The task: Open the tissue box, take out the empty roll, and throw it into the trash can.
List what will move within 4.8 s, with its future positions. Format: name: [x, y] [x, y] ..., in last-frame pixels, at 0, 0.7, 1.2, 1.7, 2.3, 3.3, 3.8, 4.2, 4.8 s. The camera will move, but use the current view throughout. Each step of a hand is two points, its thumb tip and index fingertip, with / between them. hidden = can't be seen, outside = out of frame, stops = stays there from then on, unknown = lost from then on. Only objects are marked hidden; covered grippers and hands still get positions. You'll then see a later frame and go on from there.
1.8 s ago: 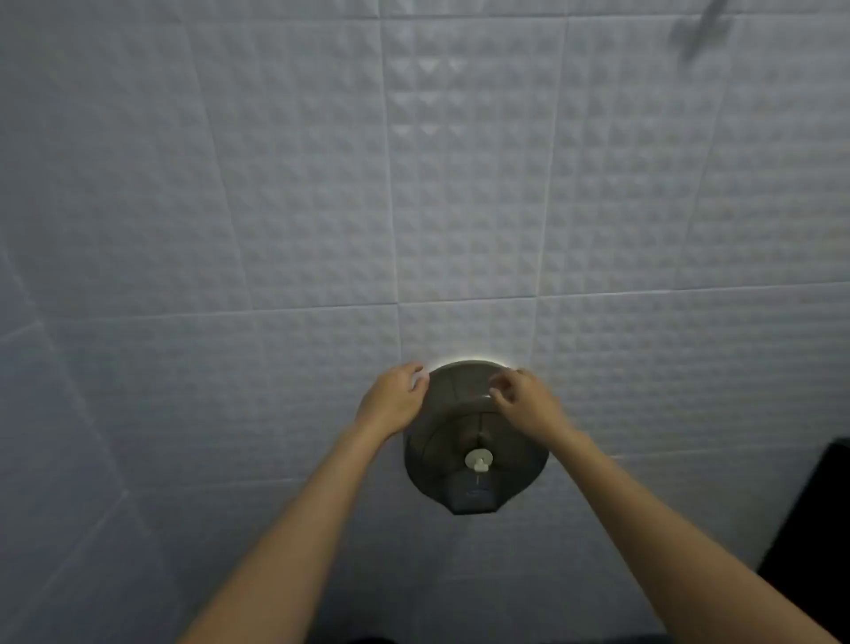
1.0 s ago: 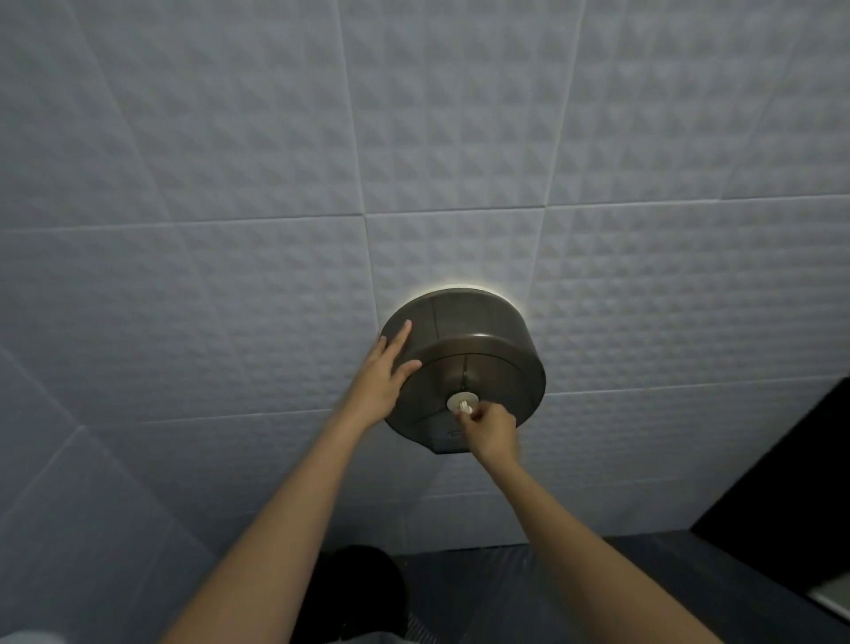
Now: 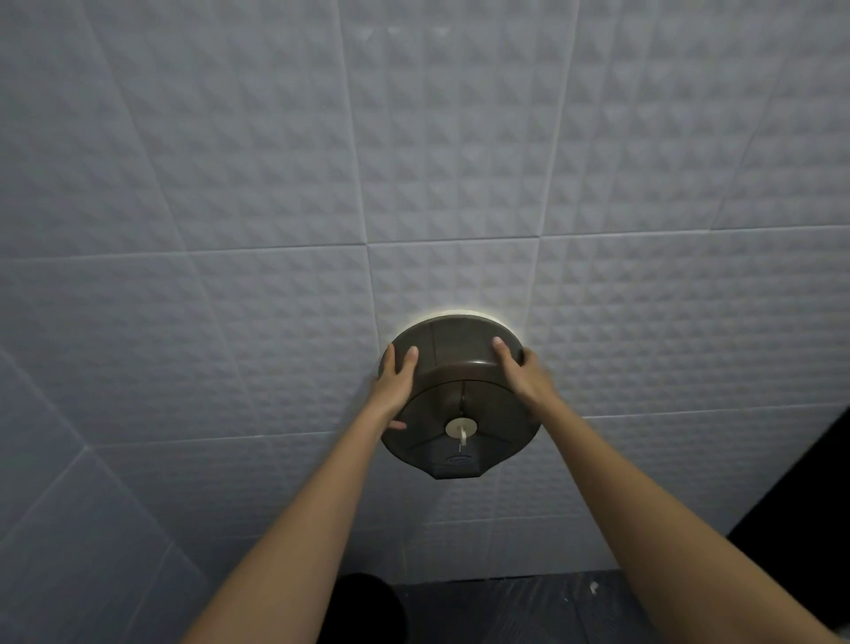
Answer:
smoky gray dispenser cover: [460, 394] [462, 472] [460, 514] [460, 512] [456, 511] [419, 542] stops
empty brown cardboard core: hidden [454, 380] [454, 380] [454, 380] [454, 380] [456, 413] [331, 615] outside outside
left hand: [415, 344]/[390, 341] [410, 404]/[396, 440] [411, 540]/[372, 493] [420, 555]/[374, 500] [402, 548]/[383, 506] [357, 579]/[360, 549] outside outside outside
right hand: [495, 335]/[518, 350] [516, 422]/[541, 429] [512, 540]/[550, 487] [505, 557]/[548, 499] [491, 486]/[517, 457] [432, 427]/[472, 398] outside/[343, 591] outside/[355, 622] [347, 637]/[376, 621]

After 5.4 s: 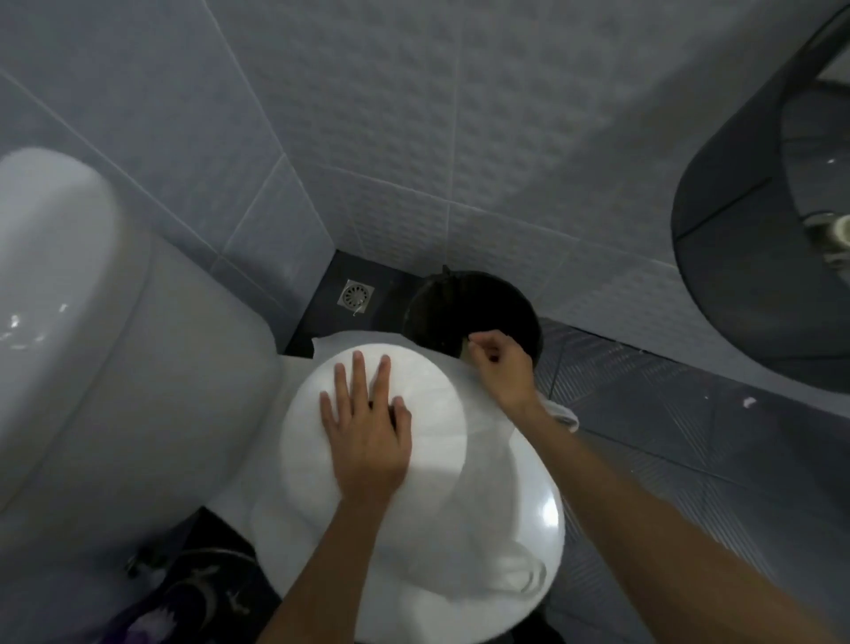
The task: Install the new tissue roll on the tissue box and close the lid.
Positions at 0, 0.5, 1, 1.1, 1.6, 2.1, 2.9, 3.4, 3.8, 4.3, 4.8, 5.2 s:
large white tissue roll: [375, 428] [375, 428] [375, 428] [375, 428] [375, 428] [375, 428] [375, 428] [375, 428] [375, 428] [396, 459] [415, 463] [464, 486]
translucent white plastic bag: [425, 471] [425, 471] [424, 447] [424, 451] [383, 446] [363, 451] [341, 448] [326, 437] [350, 417] [342, 462] [357, 461] [395, 477]
left hand: [394, 402]/[379, 360] [482, 509]/[419, 460] [485, 496]/[432, 444] [464, 501]/[434, 441] [344, 560]/[354, 494] [321, 556]/[332, 506] [338, 505]/[333, 472] [335, 477]/[339, 426] [346, 433]/[318, 373] [340, 463]/[313, 415] [338, 399]/[333, 405] [351, 404]/[350, 408]
right hand: [474, 347]/[471, 340] [509, 455]/[501, 384] [492, 406]/[483, 398] [491, 392]/[483, 389] [453, 384]/[438, 366] [440, 370]/[453, 363] [398, 398]/[388, 350] [411, 385]/[415, 341] [382, 464]/[426, 412] [422, 453]/[488, 410] [433, 443]/[493, 403] [479, 466]/[533, 419]

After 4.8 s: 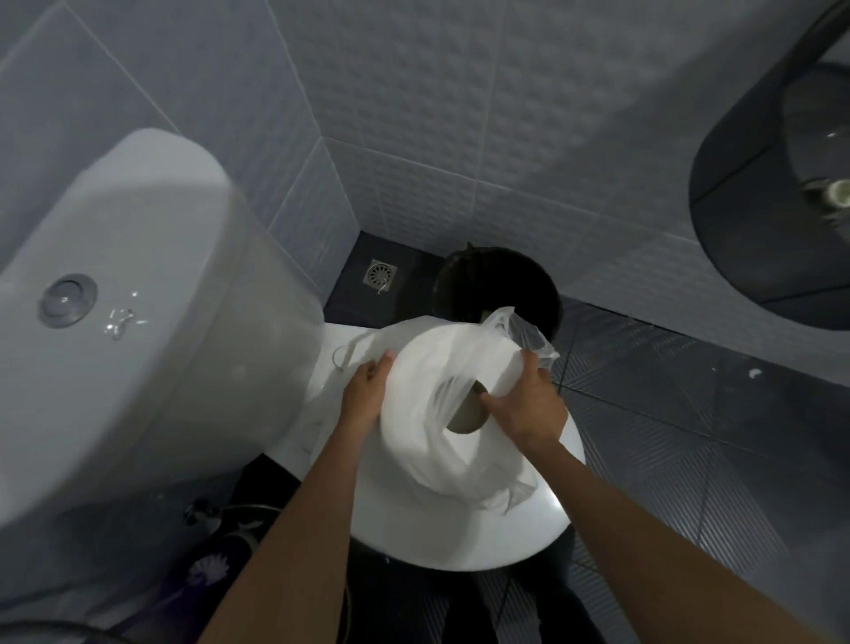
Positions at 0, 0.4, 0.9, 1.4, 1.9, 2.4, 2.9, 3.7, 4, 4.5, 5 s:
large white tissue roll: [458, 405] [500, 423] [569, 420] [657, 443] [776, 500] outside hidden hidden outside outside outside
translucent white plastic bag: [412, 398] [444, 408] [456, 414] [458, 426] [635, 374] stops
left hand: [390, 350]/[381, 360] [402, 354]/[399, 359] [391, 364]/[377, 350] [374, 371]/[350, 364] [691, 376]/[641, 339] outside unknown
right hand: [476, 386]/[526, 353] [516, 404]/[562, 366] [594, 412]/[646, 379] [692, 438]/[758, 409] [839, 502]/outside unknown

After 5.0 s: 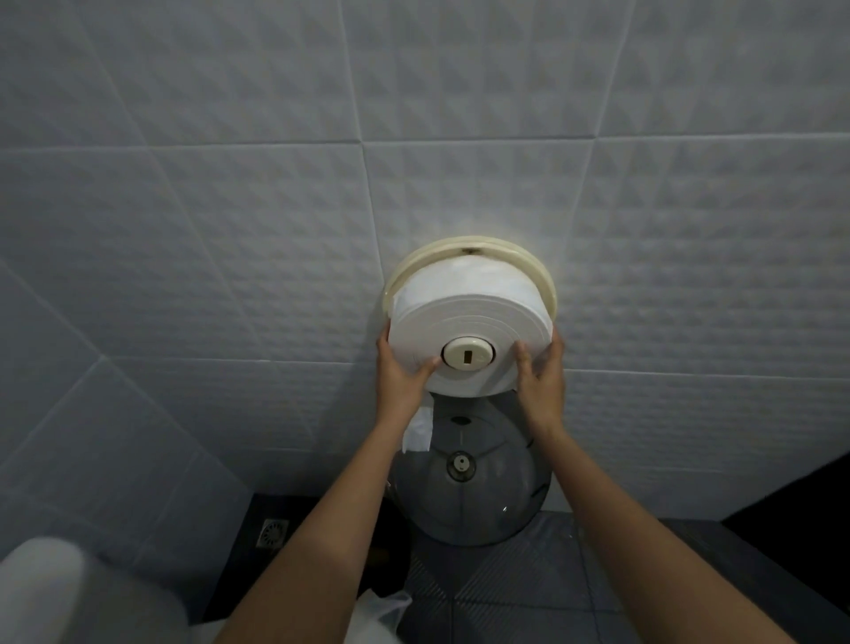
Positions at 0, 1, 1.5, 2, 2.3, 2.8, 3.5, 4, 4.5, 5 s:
left hand: [443, 358]/[393, 324] [447, 442]/[432, 412] [415, 478]/[399, 444] [415, 483]/[401, 452] [416, 488]/[400, 452] [419, 492]/[414, 450] [476, 460]/[471, 434] [486, 444]/[469, 413] [496, 436]/[480, 411] [500, 429]/[478, 402]
right hand: [518, 339]/[544, 320] [504, 399]/[522, 391] [450, 436]/[461, 429] [488, 423]/[488, 411] [459, 463]/[469, 437] [480, 549]/[502, 518] [497, 543]/[505, 545] [496, 516]/[499, 508] [495, 511]/[499, 505] [494, 518]/[498, 515]

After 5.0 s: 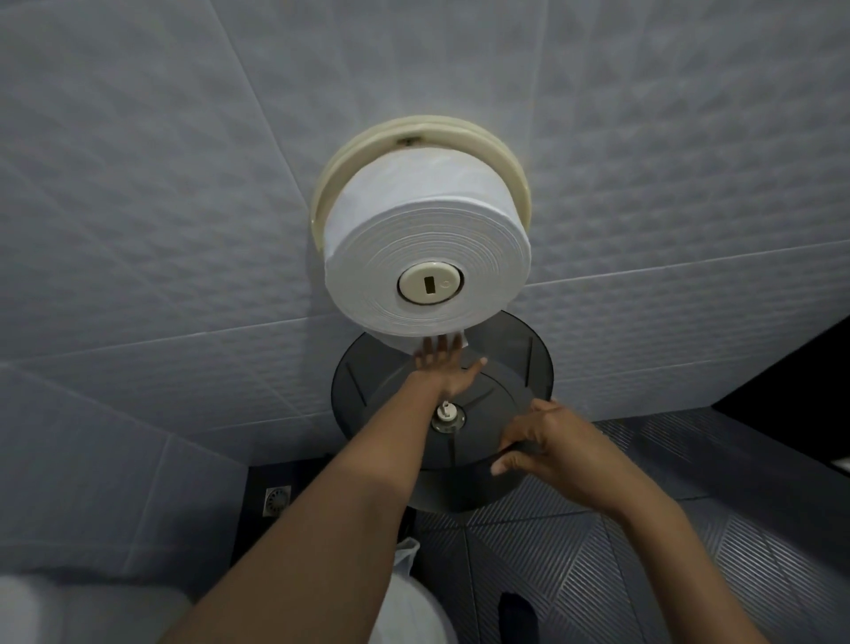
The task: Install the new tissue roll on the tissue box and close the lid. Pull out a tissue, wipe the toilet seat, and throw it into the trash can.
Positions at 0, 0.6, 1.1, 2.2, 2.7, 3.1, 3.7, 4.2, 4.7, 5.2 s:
smoky gray dispenser cover: [446, 416] [446, 420] [448, 417] [431, 278] [430, 260] stops
small cream lock key: [446, 412] [446, 412] [446, 412] [446, 412] [446, 412] [446, 412] [428, 316] stops
large white tissue roll: [428, 258] [428, 258] [428, 258] [428, 258] hidden hidden hidden hidden hidden [439, 373]
left hand: [483, 361]/[456, 334] [478, 381]/[452, 357] [431, 498]/[401, 408] [364, 308]/[326, 227] [357, 251]/[330, 183] [354, 252]/[328, 183] [354, 249]/[328, 181] [354, 249]/[330, 183] [355, 340]/[327, 309] [356, 358]/[338, 327]
right hand: [486, 468]/[491, 462] [492, 472]/[499, 465] [496, 439]/[512, 435] [513, 288]/[526, 215] [512, 235]/[515, 178] [482, 300]/[510, 243] [444, 313]/[437, 319] [464, 332]/[455, 338] [479, 344]/[477, 329] [467, 357]/[447, 345]

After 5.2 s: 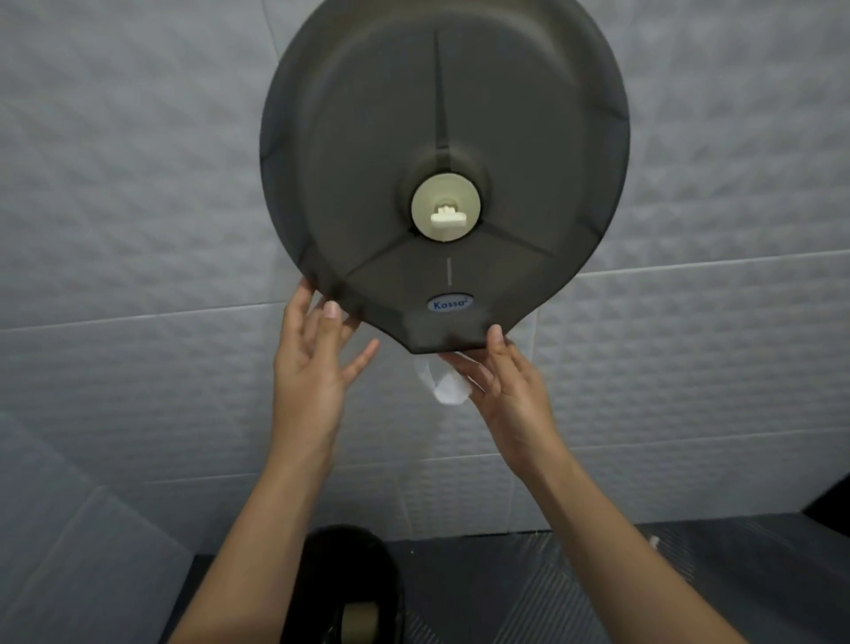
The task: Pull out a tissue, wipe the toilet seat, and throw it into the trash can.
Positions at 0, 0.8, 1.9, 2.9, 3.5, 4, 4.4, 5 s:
large white tissue roll: [449, 385] [419, 369] [464, 464] [457, 459] hidden hidden hidden hidden
left hand: [329, 303]/[312, 266] [427, 363]/[434, 365] [471, 591]/[481, 614] [453, 581]/[420, 513] outside outside outside outside
right hand: [492, 329]/[462, 327] [508, 331]/[503, 313] [450, 379]/[448, 397] [489, 488]/[501, 464] outside outside outside outside

